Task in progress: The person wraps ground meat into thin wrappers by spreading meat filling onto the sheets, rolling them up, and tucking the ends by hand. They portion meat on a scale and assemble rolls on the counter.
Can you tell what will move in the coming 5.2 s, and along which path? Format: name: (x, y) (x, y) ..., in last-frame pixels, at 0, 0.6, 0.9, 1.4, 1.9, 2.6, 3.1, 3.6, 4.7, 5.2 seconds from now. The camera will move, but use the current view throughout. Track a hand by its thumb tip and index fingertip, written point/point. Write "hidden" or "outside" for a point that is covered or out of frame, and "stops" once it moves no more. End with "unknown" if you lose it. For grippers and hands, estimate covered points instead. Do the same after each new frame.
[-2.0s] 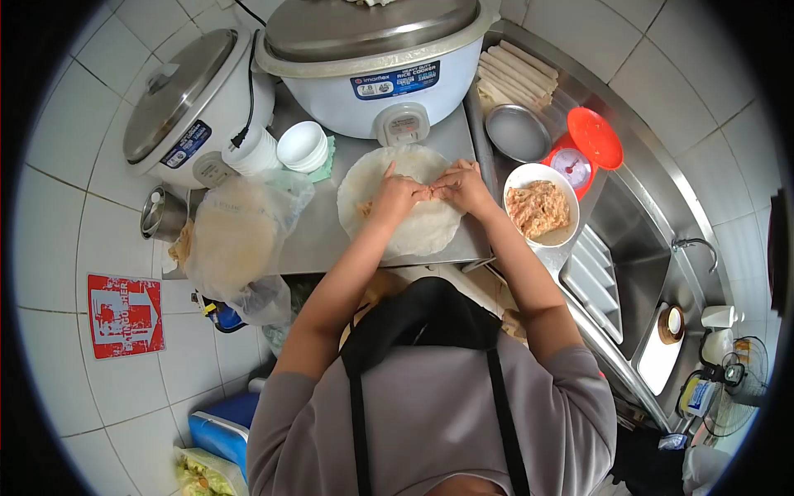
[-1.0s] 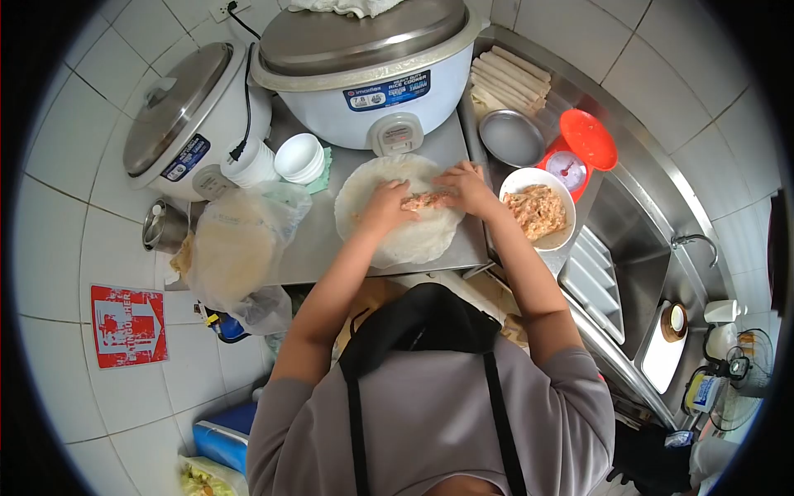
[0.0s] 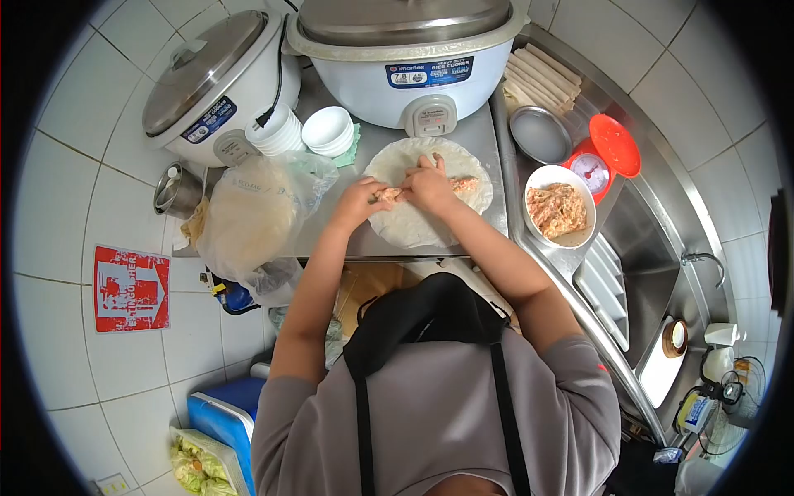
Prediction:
thin round spring roll wrapper: (427, 192) (427, 192) (425, 193) (426, 186) (431, 172) (424, 167) (423, 169) (420, 176) (420, 189) (427, 193)
left hand: (390, 205)/(389, 187) (386, 205)/(383, 182) (384, 210)/(385, 195) (420, 228)/(418, 222) (408, 190)/(399, 175) (396, 147)/(383, 152) (393, 132)/(396, 154) (395, 143)/(400, 151) (392, 220)/(385, 200) (424, 217)/(416, 198)
right hand: (401, 204)/(403, 192) (475, 176)/(479, 168) (470, 185)/(472, 174) (477, 184)/(476, 162) (462, 174)/(469, 171) (388, 183)/(389, 175) (372, 208)/(375, 197) (413, 194)/(413, 180) (462, 204)/(459, 190) (430, 215)/(427, 198)

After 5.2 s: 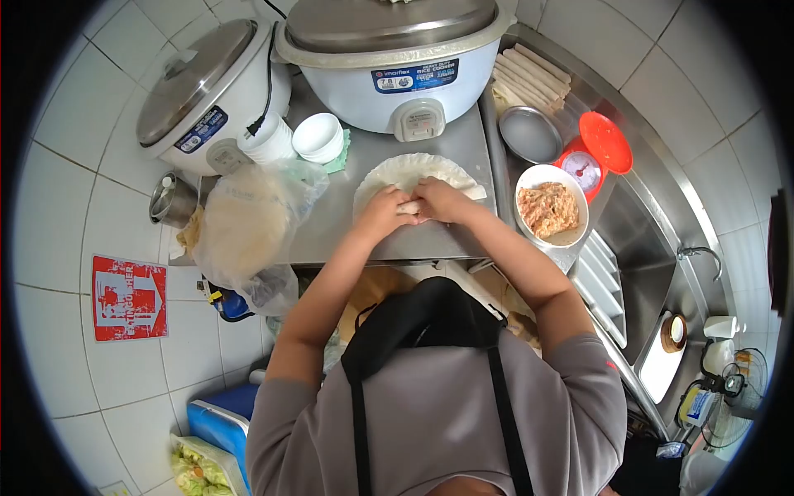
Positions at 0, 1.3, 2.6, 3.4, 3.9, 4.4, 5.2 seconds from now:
left hand: (414, 221)/(406, 201) (364, 228)/(362, 215) (375, 210)/(372, 194) (375, 208)/(369, 193) (373, 211)/(365, 192) (375, 211)/(359, 188) (374, 213)/(355, 188)
right hand: (421, 218)/(417, 202) (424, 209)/(419, 197) (453, 160)/(458, 154) (525, 148)/(530, 148) (371, 199)/(387, 177) (389, 181)/(416, 162) (388, 188)/(413, 175)

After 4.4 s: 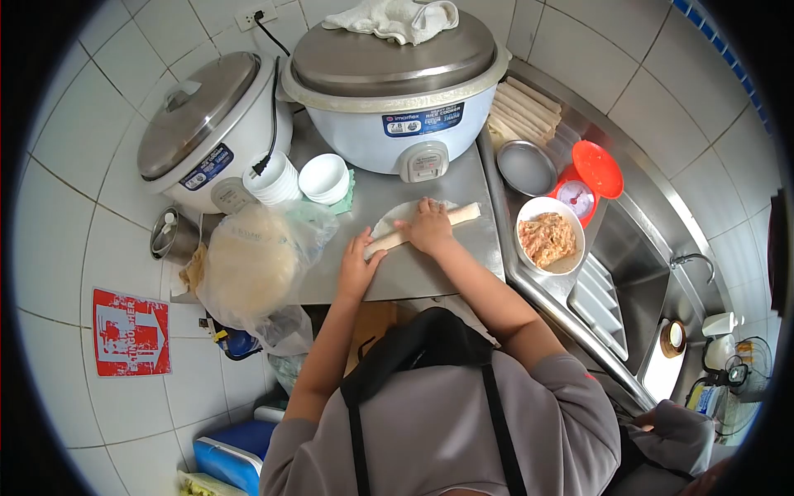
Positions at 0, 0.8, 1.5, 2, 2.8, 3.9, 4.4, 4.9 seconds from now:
thin round spring roll wrapper: (421, 227) (420, 229) (420, 229) (425, 239) (416, 226) (450, 175) (454, 226) (441, 253)
left hand: (385, 252)/(368, 229) (384, 254)/(365, 230) (394, 254)/(386, 239) (414, 251)/(415, 235) (410, 234)/(410, 224) (475, 174)/(466, 160) (486, 219)/(482, 215) (469, 241)/(458, 237)
right hand: (396, 222)/(421, 201) (396, 229)/(418, 215) (426, 226)/(432, 216) (441, 245)/(439, 234) (420, 228)/(417, 224) (465, 190)/(465, 165) (488, 209)/(470, 197) (468, 220)/(446, 226)

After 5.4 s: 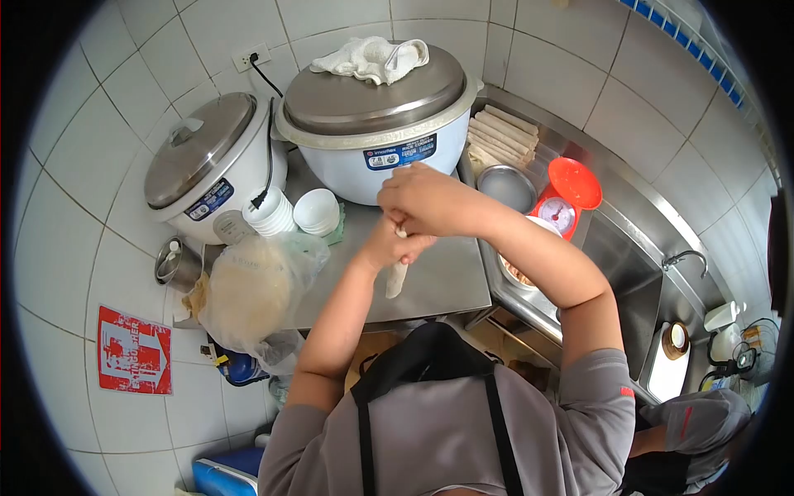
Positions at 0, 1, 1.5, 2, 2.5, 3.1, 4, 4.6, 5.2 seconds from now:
thin round spring roll wrapper: (399, 263) (415, 236) (410, 216) (418, 240) (404, 238) (405, 244) (409, 210) (442, 206) (443, 231)
left hand: (431, 237)/(424, 240) (419, 183)/(420, 179) (353, 180)/(398, 189) (417, 233)/(433, 244) (367, 201)/(404, 212) (382, 202)/(427, 195) (377, 172)/(430, 153) (433, 199)/(457, 171) (458, 208)/(457, 207)
right hand: (407, 223)/(401, 216) (439, 199)/(424, 182) (454, 225)/(449, 209) (429, 197)/(418, 192) (523, 208)/(524, 203) (443, 223)/(432, 208) (431, 296)/(413, 255) (450, 243)/(455, 214) (448, 251)/(451, 236)

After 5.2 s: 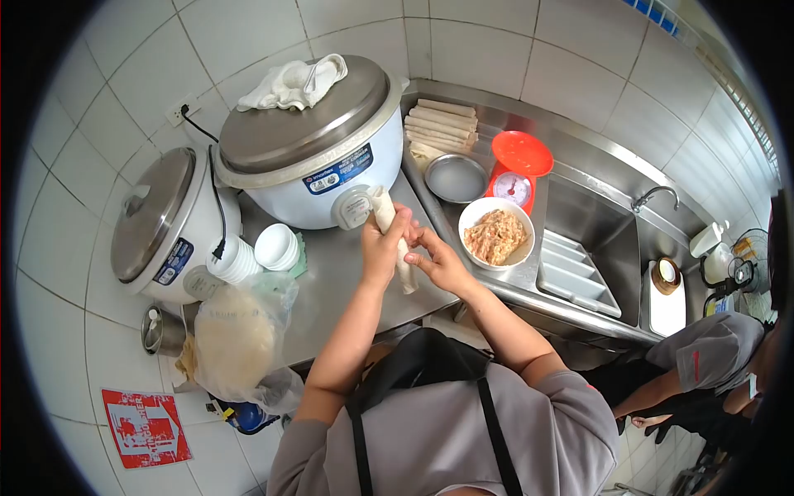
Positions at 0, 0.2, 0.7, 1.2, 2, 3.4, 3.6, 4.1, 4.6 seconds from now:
thin round spring roll wrapper: (395, 238) (381, 230) (397, 241) (387, 242) (387, 276) (377, 263) (376, 267) (387, 264) (388, 256)
left hand: (403, 212)/(403, 211) (399, 212)/(395, 211) (401, 223)/(401, 229) (407, 232)/(398, 237) (422, 261)/(410, 261) (318, 254)/(330, 243) (367, 280)/(352, 259) (369, 289)/(354, 265) (388, 273)/(377, 247)
right hand: (405, 256)/(405, 240) (421, 241)/(420, 231) (394, 244)/(396, 223) (392, 255)/(396, 240) (400, 255)/(392, 251) (399, 269)/(393, 255) (396, 271)/(391, 256) (421, 261)/(427, 238) (406, 265)/(398, 246)

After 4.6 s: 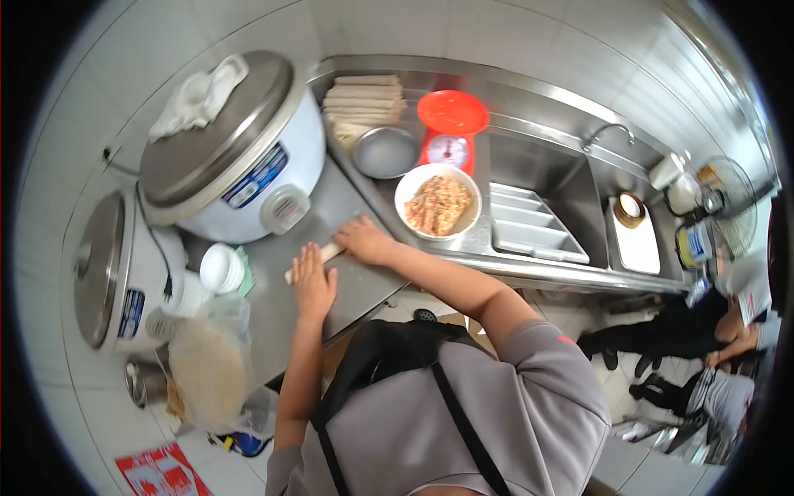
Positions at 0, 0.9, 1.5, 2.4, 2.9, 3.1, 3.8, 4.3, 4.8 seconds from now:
thin round spring roll wrapper: (326, 253) (365, 105) (359, 78) (327, 98) stops
left hand: (332, 269)/(315, 245) (342, 291)/(314, 280) (339, 292)/(313, 283) (264, 362)/(265, 372) (215, 373)/(197, 366) (217, 382)/(208, 377) (236, 366)/(226, 364) (217, 373)/(218, 373) (193, 384)/(190, 384)
right hand: (349, 256)/(337, 238) (380, 117)/(379, 109) (363, 84)/(360, 77) (396, 141)/(391, 130) (311, 219)/(302, 207) (302, 236)/(292, 220) (296, 251)/(285, 233) (289, 251)/(275, 234) (287, 256)/(274, 239)

